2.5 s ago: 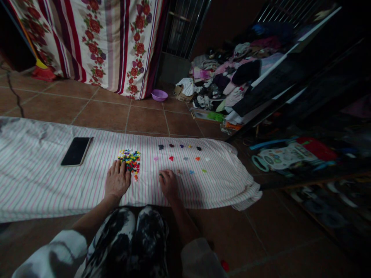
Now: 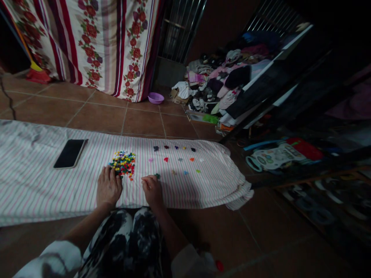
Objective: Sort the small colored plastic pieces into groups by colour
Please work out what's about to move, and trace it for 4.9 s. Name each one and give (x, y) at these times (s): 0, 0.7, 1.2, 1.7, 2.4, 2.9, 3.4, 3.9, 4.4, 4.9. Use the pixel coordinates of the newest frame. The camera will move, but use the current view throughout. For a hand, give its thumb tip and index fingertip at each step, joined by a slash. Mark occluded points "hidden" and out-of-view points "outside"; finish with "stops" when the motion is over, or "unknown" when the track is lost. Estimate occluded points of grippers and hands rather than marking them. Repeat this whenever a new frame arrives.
small orange plastic piece: (143, 179) (182, 168) (193, 162) (193, 160) stops
right hand: (145, 183)/(141, 181) (184, 170)/(182, 169) (195, 165)/(192, 163) (196, 162)/(195, 159) (196, 163)/(194, 160) (193, 160)/(192, 156) (163, 162)/(159, 158) (135, 176)/(129, 175) stops

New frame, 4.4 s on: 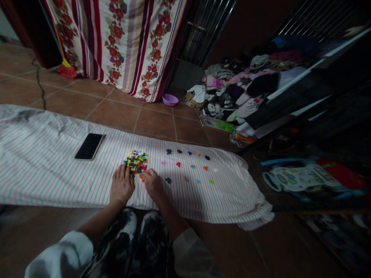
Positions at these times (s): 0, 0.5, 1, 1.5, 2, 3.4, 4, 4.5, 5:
small yellow plastic piece: hidden (142, 175) (147, 173) (150, 172) (169, 168) (201, 158) (200, 155) stops
right hand: (144, 177)/(140, 175) (143, 177)/(140, 176) (148, 176)/(144, 173) (150, 174)/(147, 170) (166, 169)/(163, 167) (202, 161)/(200, 157) (201, 158)/(198, 157) stops

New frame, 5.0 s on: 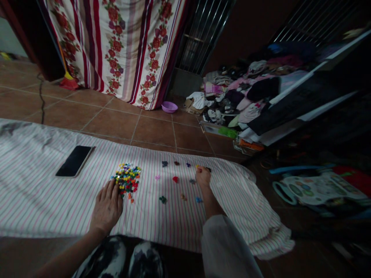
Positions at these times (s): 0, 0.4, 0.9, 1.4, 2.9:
right hand: (200, 170)/(197, 168) (200, 171)/(197, 169) (199, 172)/(196, 170) (173, 178)/(168, 174) (126, 189)/(123, 187)

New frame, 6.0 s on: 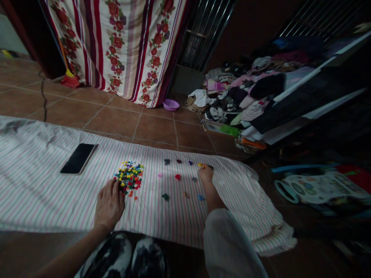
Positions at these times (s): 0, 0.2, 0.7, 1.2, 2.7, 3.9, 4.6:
right hand: (203, 169)/(200, 164) (202, 169)/(200, 164) (203, 168)/(199, 164) (203, 168)/(200, 164) (141, 188)/(135, 183) (136, 188)/(133, 187) (138, 187)/(136, 188)

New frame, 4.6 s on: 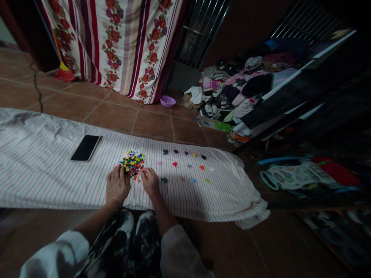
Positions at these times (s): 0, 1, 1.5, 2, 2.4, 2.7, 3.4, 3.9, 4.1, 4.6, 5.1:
small tan plastic piece: (141, 170) (144, 168) (159, 173) (182, 179) stops
right hand: (142, 172)/(139, 173) (146, 171)/(143, 169) (159, 175)/(157, 173) (187, 178)/(186, 177) (185, 178)/(183, 177) (185, 178)/(182, 177) (186, 182)/(182, 176) (187, 181)/(185, 176) (189, 180)/(187, 176) (152, 179)/(147, 176) (137, 169)/(134, 165)

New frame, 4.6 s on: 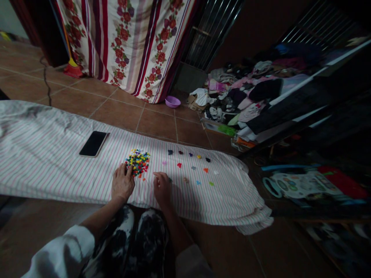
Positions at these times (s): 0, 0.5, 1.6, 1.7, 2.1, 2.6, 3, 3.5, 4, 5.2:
small dark gray plastic piece: hidden hidden (150, 162) (156, 161) (170, 155) (176, 153) (173, 153) stops
right hand: (157, 178)/(153, 175) (143, 168)/(139, 163) (151, 165)/(148, 162) (155, 163)/(153, 160) (170, 158)/(169, 155) (177, 156)/(174, 152) (175, 155)/(172, 151) (175, 156)/(172, 151) (174, 154)/(171, 150) (145, 163)/(143, 161)

